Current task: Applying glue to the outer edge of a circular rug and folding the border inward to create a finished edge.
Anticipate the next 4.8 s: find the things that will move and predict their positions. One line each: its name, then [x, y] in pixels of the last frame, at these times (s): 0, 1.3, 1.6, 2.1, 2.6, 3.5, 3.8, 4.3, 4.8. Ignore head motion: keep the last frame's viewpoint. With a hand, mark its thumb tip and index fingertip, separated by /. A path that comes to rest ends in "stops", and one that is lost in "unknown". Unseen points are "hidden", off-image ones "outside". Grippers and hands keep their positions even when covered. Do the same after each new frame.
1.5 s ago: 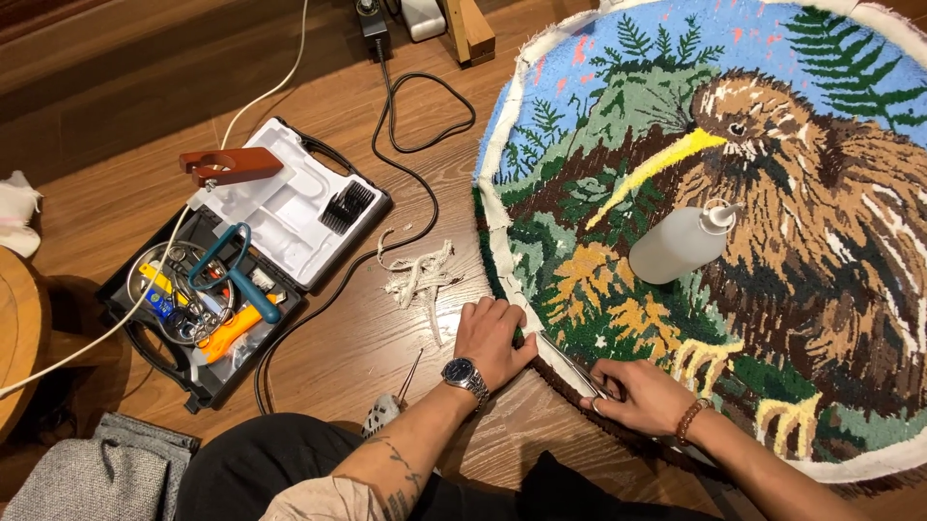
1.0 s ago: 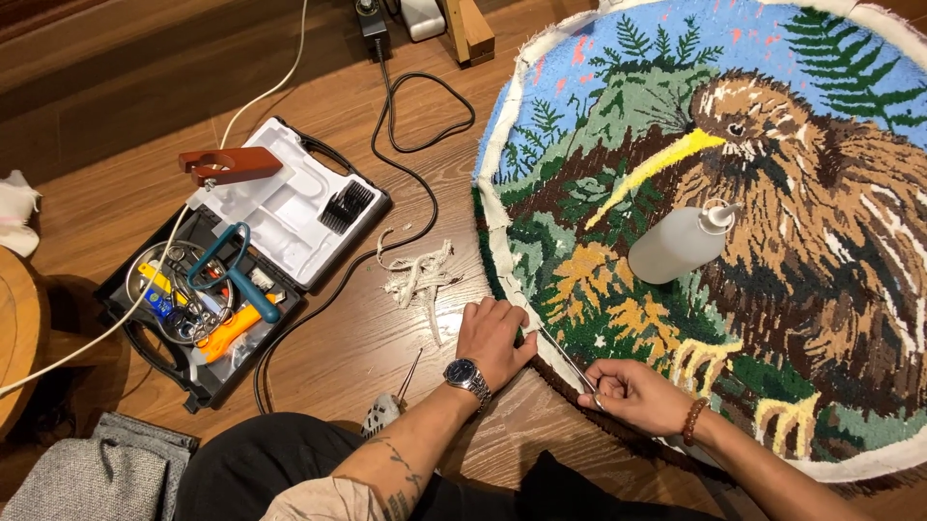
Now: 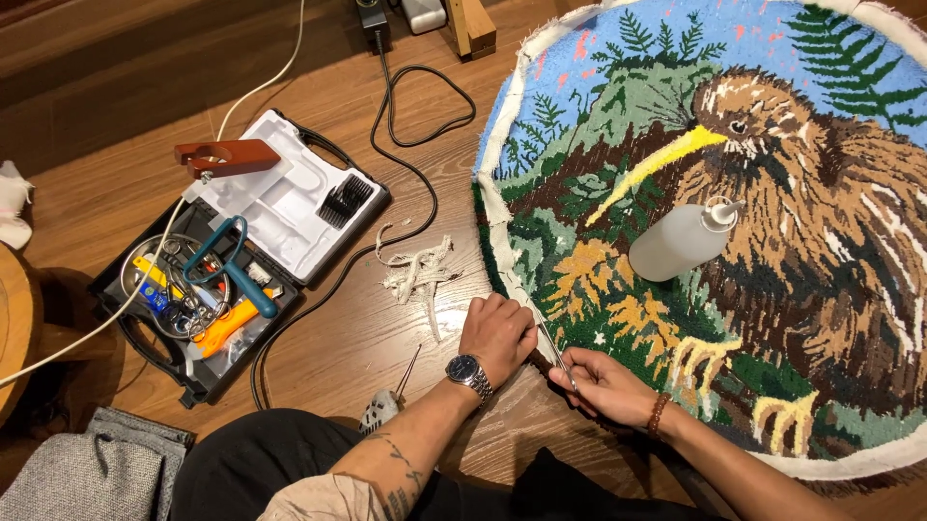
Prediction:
metal scissors: [559, 359] [555, 353] [559, 347] [557, 346] [560, 322] [560, 266] stops
left hand: [531, 328]/[525, 329] [531, 325]/[526, 327] [533, 327]/[531, 328] [535, 325]/[527, 332] [539, 328]/[532, 322] [523, 318]/[518, 282] [526, 317]/[515, 272] [470, 280]/[472, 267] [500, 294]/[499, 288]
right hand: [552, 374]/[565, 391] [552, 370]/[567, 384] [558, 355]/[561, 379] [552, 356]/[560, 374] [560, 345]/[562, 363] [557, 309]/[550, 298] [544, 307]/[549, 307] [527, 275]/[527, 277] [552, 311]/[545, 305]

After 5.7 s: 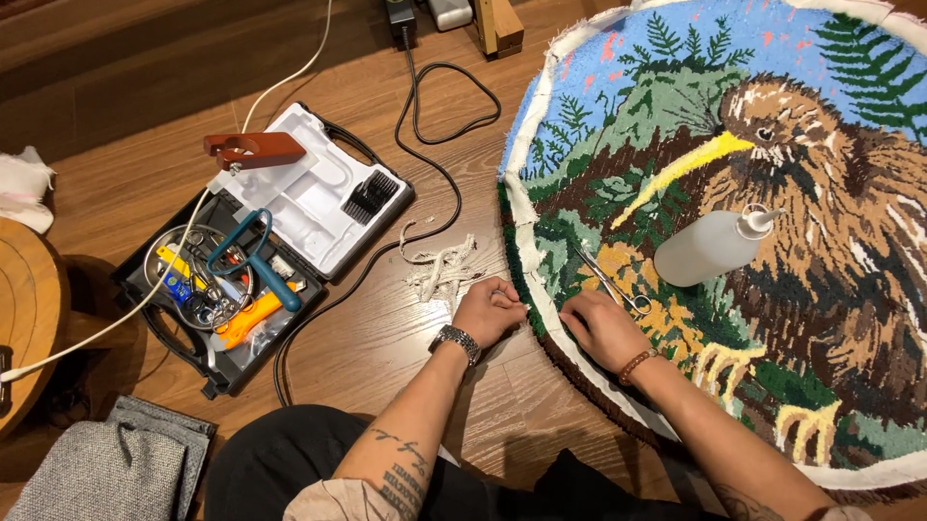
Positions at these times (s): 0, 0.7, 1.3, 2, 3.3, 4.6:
metal scissors: [608, 282] [608, 282] [608, 282] [602, 285] [591, 253] [587, 246]
left hand: [525, 316]/[516, 304] [518, 294]/[519, 281] [452, 284]/[453, 273] [436, 271]/[436, 269] [540, 284]/[530, 242] [540, 283]/[531, 235]
right hand: [567, 315]/[563, 314] [566, 283]/[568, 284] [487, 270]/[480, 265] [624, 320]/[631, 304] [625, 282]/[626, 276] [626, 275]/[617, 263]

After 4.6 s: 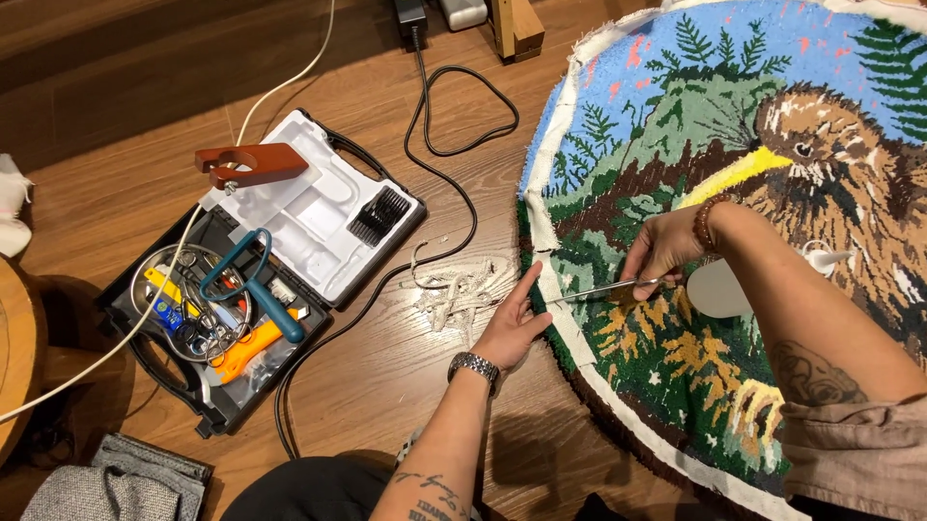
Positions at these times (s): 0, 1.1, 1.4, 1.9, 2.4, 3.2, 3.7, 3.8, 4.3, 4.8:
left hand: [551, 315]/[541, 261] [551, 314]/[540, 260] [551, 314]/[541, 261] [552, 312]/[541, 259] [552, 313]/[542, 260] [553, 311]/[542, 259] [579, 315]/[550, 278] [589, 311]/[538, 286] [563, 315]/[550, 311] [561, 314]/[557, 316]
right hand: [643, 308]/[631, 292] [650, 299]/[646, 291] [648, 297]/[644, 288] [652, 297]/[648, 287] [654, 296]/[649, 289] [653, 296]/[651, 290] [647, 289]/[648, 292] [646, 289]/[650, 292] [642, 299]/[653, 297] [639, 301]/[654, 305]

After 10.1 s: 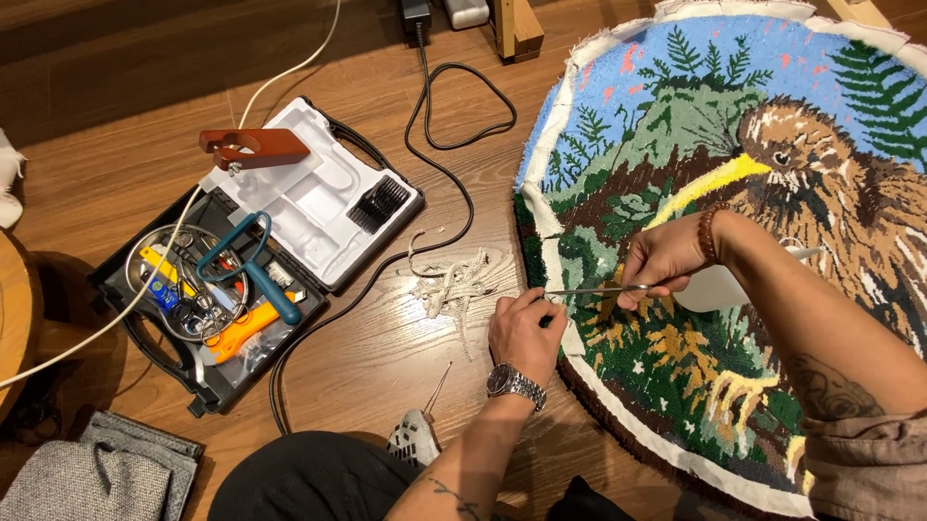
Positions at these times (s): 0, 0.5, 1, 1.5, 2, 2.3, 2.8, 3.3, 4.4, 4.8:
metal scissors: [601, 289] [602, 290] [601, 290] [624, 286] [599, 247] [603, 263] stops
left hand: [562, 309]/[559, 314] [561, 311]/[558, 316] [561, 311]/[557, 317] [563, 309]/[554, 307] [531, 300]/[531, 290] [535, 296]/[530, 292] [524, 303]/[523, 296] stops
right hand: [633, 307]/[643, 311] [633, 305]/[644, 310] [631, 307]/[643, 312] [647, 305]/[647, 308] [623, 277]/[616, 263] [566, 331]/[566, 320] [547, 315]/[553, 308] [583, 283]/[573, 280] [590, 324]/[584, 320] [580, 339]/[575, 322]

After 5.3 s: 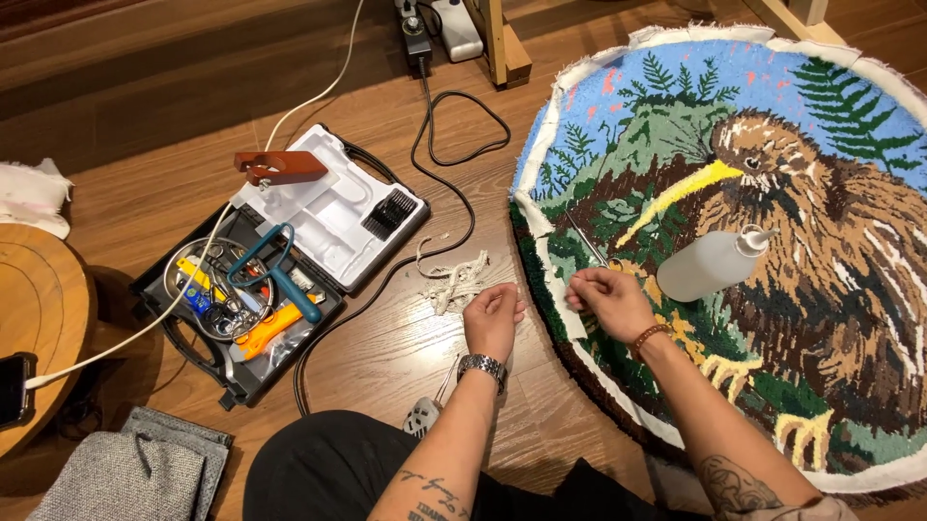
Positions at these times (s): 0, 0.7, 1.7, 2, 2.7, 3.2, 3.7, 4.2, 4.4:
left hand: [514, 290]/[513, 287] [482, 273]/[483, 258] [483, 266]/[485, 261] [485, 267]/[488, 265] [467, 262]/[471, 260] [477, 272]/[480, 268] [464, 259]/[469, 258] stops
right hand: [575, 283]/[571, 281] [507, 274]/[490, 265] [511, 277]/[491, 260] [508, 282]/[485, 262] [506, 266]/[495, 247] [483, 272]/[474, 262] [484, 270]/[477, 262] [484, 272]/[478, 267] [494, 253]/[490, 256]

